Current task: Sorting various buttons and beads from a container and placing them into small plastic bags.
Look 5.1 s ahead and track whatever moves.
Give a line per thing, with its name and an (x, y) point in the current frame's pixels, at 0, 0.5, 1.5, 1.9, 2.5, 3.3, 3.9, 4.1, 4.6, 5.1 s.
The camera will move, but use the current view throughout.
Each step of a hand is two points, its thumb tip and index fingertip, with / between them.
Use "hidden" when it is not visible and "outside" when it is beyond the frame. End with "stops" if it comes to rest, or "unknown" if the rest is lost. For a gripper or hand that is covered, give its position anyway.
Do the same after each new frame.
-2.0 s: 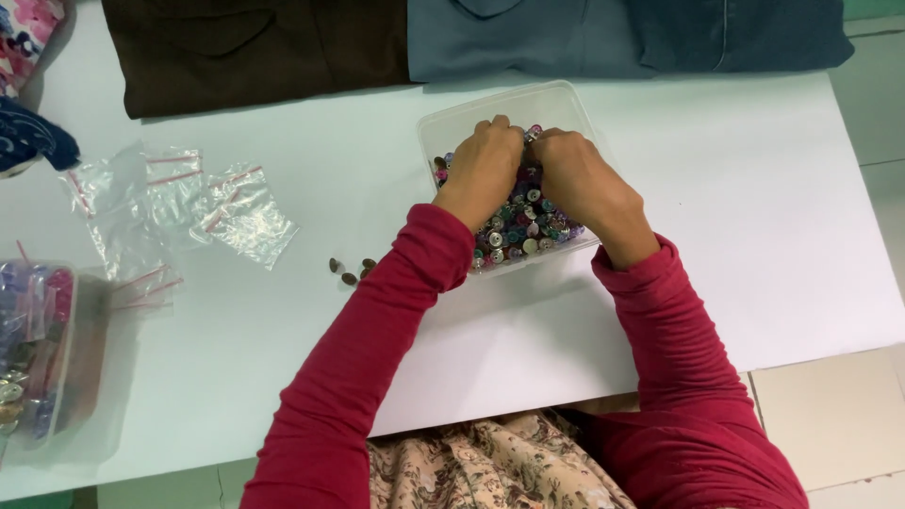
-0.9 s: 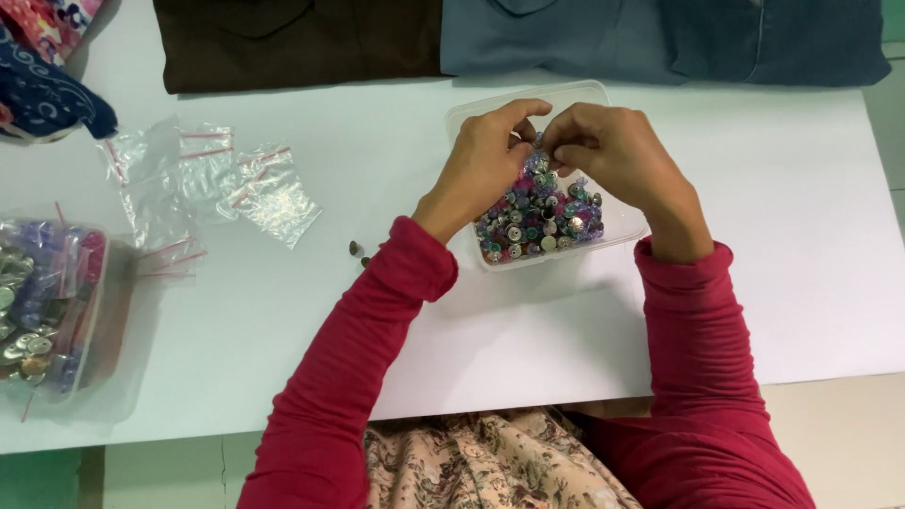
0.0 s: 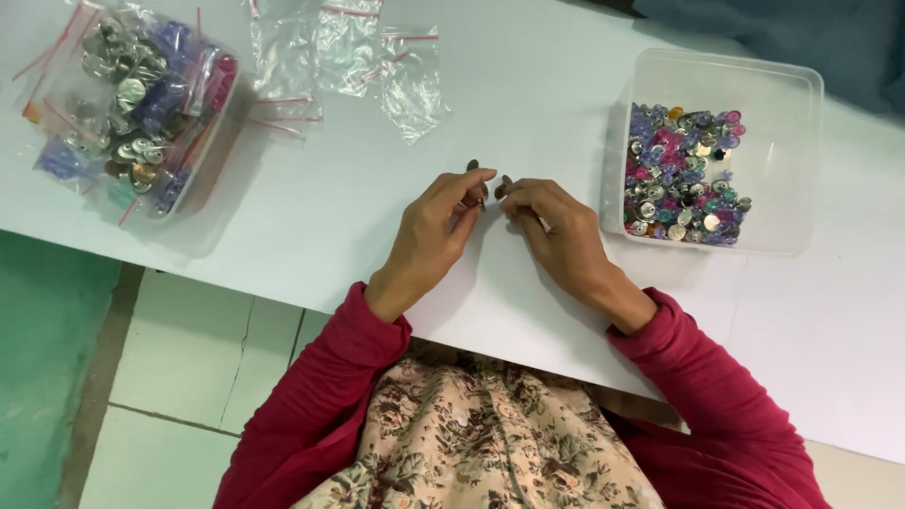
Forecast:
bronze shank button: hidden hidden hidden hidden hidden hidden (690, 190) (624, 216) (472, 205) (470, 203)
left hand: (474, 212)/(491, 171) (548, 177)/(572, 156) (646, 152)/(702, 129) (635, 150)/(657, 170) (630, 178)/(627, 195) (640, 154)/(671, 164) (701, 204)/(754, 139) (643, 235)/(671, 171) (471, 218)/(479, 174) (595, 188)/(611, 167)
right hand: (516, 209)/(505, 205) (571, 209)/(555, 204) (767, 170)/(714, 126) (768, 182)/(710, 179) (734, 198)/(722, 196) (734, 174)/(700, 175) (736, 193)/(713, 178) (652, 221)/(641, 208) (520, 217)/(501, 197) (658, 205)/(624, 202)

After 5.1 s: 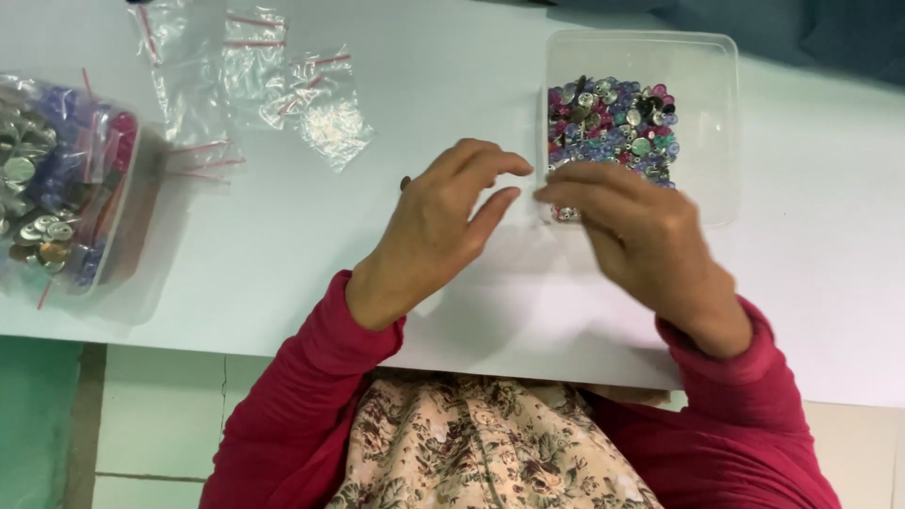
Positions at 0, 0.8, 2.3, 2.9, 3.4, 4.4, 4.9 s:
small clear zip bag with red seal: (332, 110) (332, 110) (332, 110) (332, 110) (332, 110) (310, 101) (344, 153)
bronze shank button: hidden hidden hidden (486, 222) (395, 202) hidden hidden
left hand: (515, 190)/(526, 168) (600, 162)/(595, 190) (589, 170)/(608, 181) (480, 227)/(496, 215) (381, 207)/(387, 192) (302, 166)/(289, 156) (317, 143)/(337, 139)
right hand: (579, 199)/(544, 201) (635, 161)/(626, 163) (665, 125)/(633, 120) (526, 221)/(505, 214) (415, 195)/(399, 188) (319, 115)/(319, 115) (351, 214)/(345, 211)

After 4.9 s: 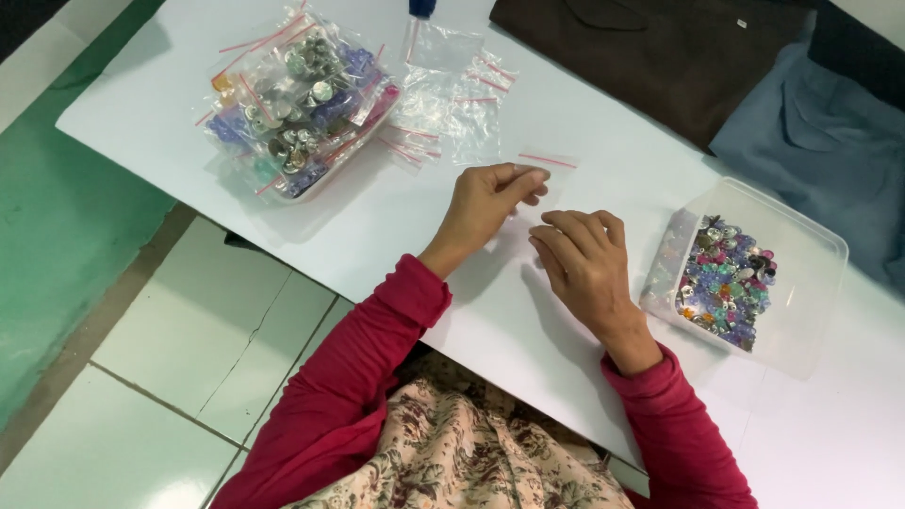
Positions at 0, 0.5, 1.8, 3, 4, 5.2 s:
small clear zip bag with red seal: (539, 188) (612, 190) (592, 217) (547, 200) (562, 174) (556, 188)
left hand: (541, 175)/(546, 178) (611, 192)/(615, 192) (605, 255)/(621, 192) (563, 230)/(567, 190) (577, 200)/(578, 156) (573, 212)/(576, 170)
right hand: (533, 236)/(533, 232) (660, 213)/(659, 196) (602, 222)/(595, 219) (581, 212)/(579, 202) (589, 249)/(585, 243) (574, 239)/(571, 228)

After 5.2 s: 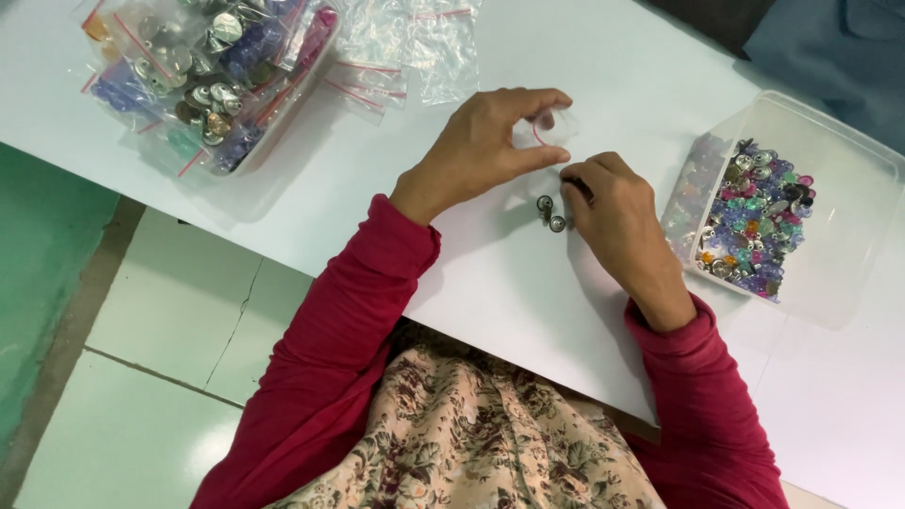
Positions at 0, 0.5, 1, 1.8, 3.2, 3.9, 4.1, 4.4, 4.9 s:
small clear zip bag with red seal: (544, 130) (554, 163) (532, 84) (550, 164) (542, 151) (539, 150) (540, 154) (551, 162) (575, 174)
left hand: (565, 161)/(568, 105) (577, 198)/(583, 148) (564, 110)/(559, 47) (571, 199)/(579, 142) (562, 185)/(562, 129) (555, 182)/(560, 135) (552, 188)/(561, 137) (570, 198)/(589, 163) (562, 114)/(590, 102)
right hand: (570, 187)/(566, 174) (581, 167)/(574, 154) (541, 213)/(542, 185) (587, 173)/(575, 156) (573, 190)/(567, 184) (577, 184)/(568, 182) (592, 175)/(582, 158) (620, 181)/(581, 152) (579, 176)/(595, 176)

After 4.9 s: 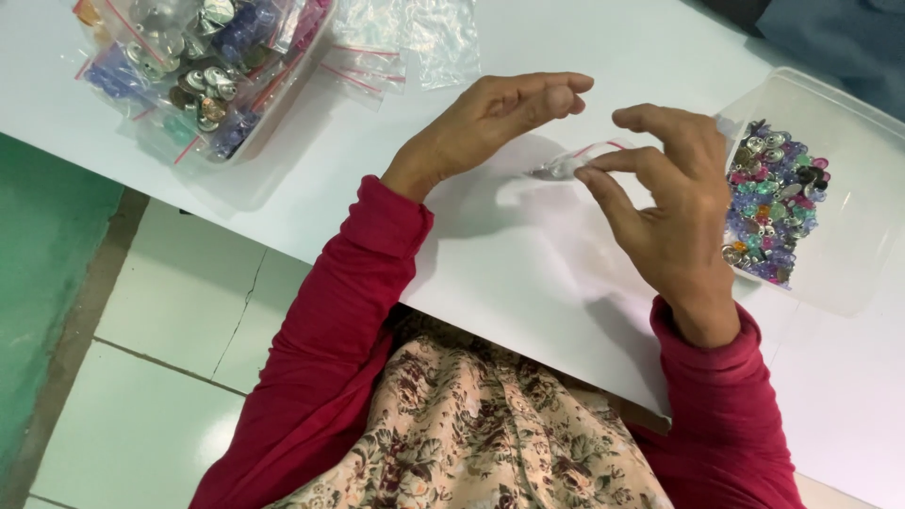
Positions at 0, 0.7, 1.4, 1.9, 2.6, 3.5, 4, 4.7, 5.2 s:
small clear zip bag with red seal: (577, 161) (583, 126) (603, 133) (610, 121) (617, 110) (602, 108) (602, 106) (609, 111) (608, 120)
left hand: (561, 99)/(592, 88) (563, 135)/(561, 140) (579, 155)/(574, 152) (585, 168)/(570, 158) (592, 132)/(581, 153) (586, 139)/(581, 142) (585, 130)/(579, 135) (594, 143)/(588, 142) (598, 144)/(578, 158)
right hand: (581, 164)/(598, 164) (598, 134)/(666, 62) (580, 140)/(580, 129) (583, 132)/(585, 141) (613, 121)/(601, 135) (596, 130)/(596, 132) (596, 133)/(598, 143) (607, 127)/(606, 127) (592, 138)/(589, 137)

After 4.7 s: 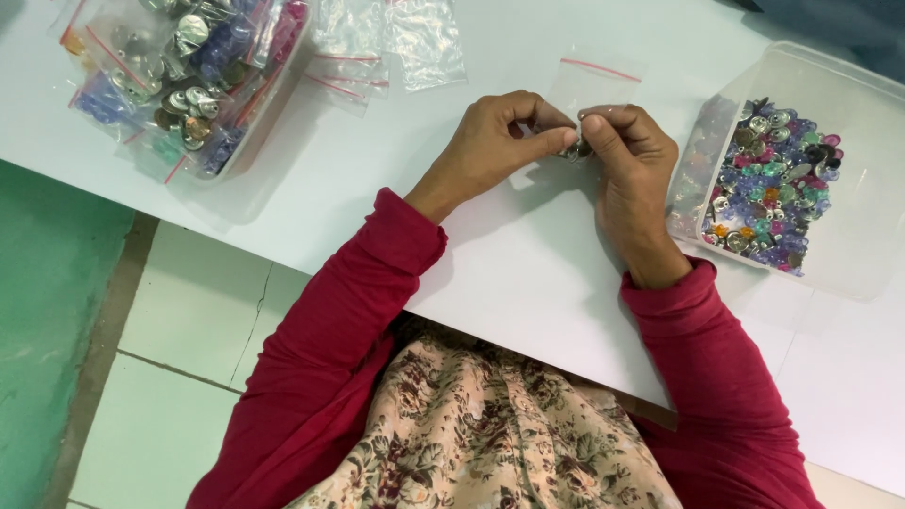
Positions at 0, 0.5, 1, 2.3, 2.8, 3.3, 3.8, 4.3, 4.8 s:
small clear zip bag with red seal: (590, 103) (589, 113) (595, 125) (582, 114) (567, 118) (560, 125) (562, 134) stops
left hand: (575, 137)/(571, 137) (579, 138)/(561, 153) (573, 154)/(536, 166) (569, 131)/(564, 135) (570, 130)/(563, 133) (558, 115)/(552, 115) (564, 128)/(559, 124) (549, 105)/(543, 103) (549, 107)/(543, 111)
right hand: (589, 120)/(589, 119) (574, 132)/(572, 131) (562, 134)/(559, 137) (571, 133)/(574, 126) (556, 144)/(566, 147) (558, 145)/(557, 137) (604, 111)/(600, 107) (605, 112)/(608, 109) (607, 113)/(611, 115)

